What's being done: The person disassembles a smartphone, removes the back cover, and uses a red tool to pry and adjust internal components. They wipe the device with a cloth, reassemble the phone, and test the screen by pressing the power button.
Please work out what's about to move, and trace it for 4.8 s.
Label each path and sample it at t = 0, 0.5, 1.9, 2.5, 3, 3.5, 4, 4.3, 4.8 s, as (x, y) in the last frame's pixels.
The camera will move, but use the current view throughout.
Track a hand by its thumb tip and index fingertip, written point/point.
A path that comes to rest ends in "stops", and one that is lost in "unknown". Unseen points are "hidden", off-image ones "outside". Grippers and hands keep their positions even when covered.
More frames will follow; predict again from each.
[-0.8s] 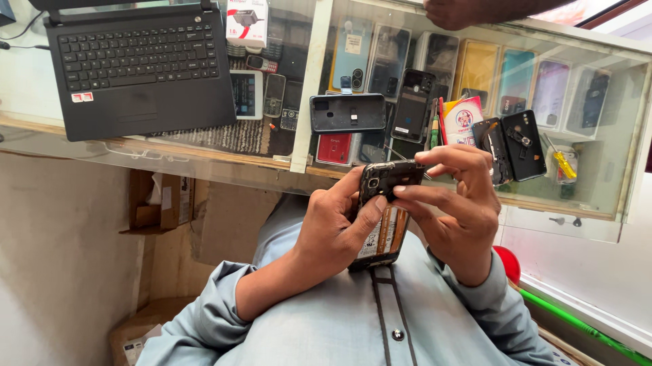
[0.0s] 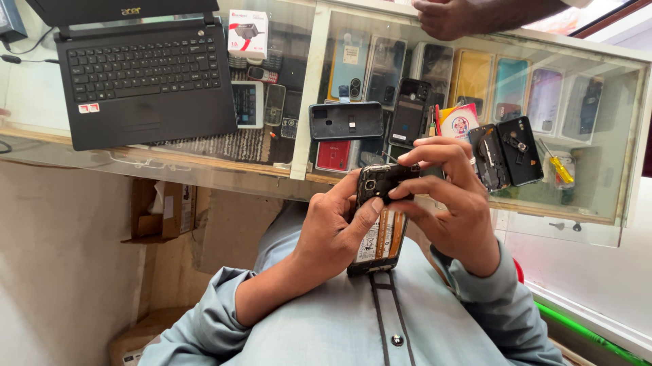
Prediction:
black smartphone with back cover removed: (381, 219) (383, 213) (387, 223) (389, 222) (388, 208) (385, 203) (386, 204) (395, 201) (413, 199)
left hand: (379, 201)/(382, 185) (381, 196)/(387, 176) (390, 204)/(396, 184) (394, 207)/(400, 183) (395, 192)/(398, 181) (385, 183)/(391, 172) (376, 182)/(393, 164) (378, 180)/(400, 161) (388, 178)/(401, 160)
right hand: (387, 208)/(399, 191) (386, 208)/(399, 188) (401, 208)/(414, 194) (404, 210)/(416, 198) (405, 191)/(440, 159) (405, 175)/(405, 152) (396, 173)/(396, 148) (407, 171)/(406, 146) (450, 175)/(445, 138)

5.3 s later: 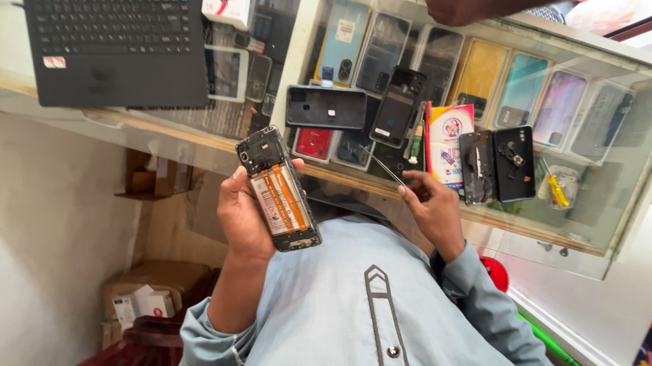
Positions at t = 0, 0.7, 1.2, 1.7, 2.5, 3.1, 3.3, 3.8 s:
black smartphone with back cover removed: (278, 189) (283, 115) (306, 104) (322, 113) (307, 125) (303, 123) (301, 121) (307, 128)
left hand: (235, 168)/(273, 147) (212, 79)/(296, 76) (306, 120)/(317, 72) (288, 96)/(311, 83) (309, 143)/(309, 87) (311, 142)/(309, 85) (310, 140)/(308, 84) (311, 146)/(312, 86)
right hand: (401, 189)/(405, 175) (323, 157)/(310, 160) (354, 136)/(350, 129) (330, 129)/(346, 102) (342, 120)/(335, 124) (328, 120)/(326, 124) (327, 118)/(326, 122) (337, 128)/(335, 128)

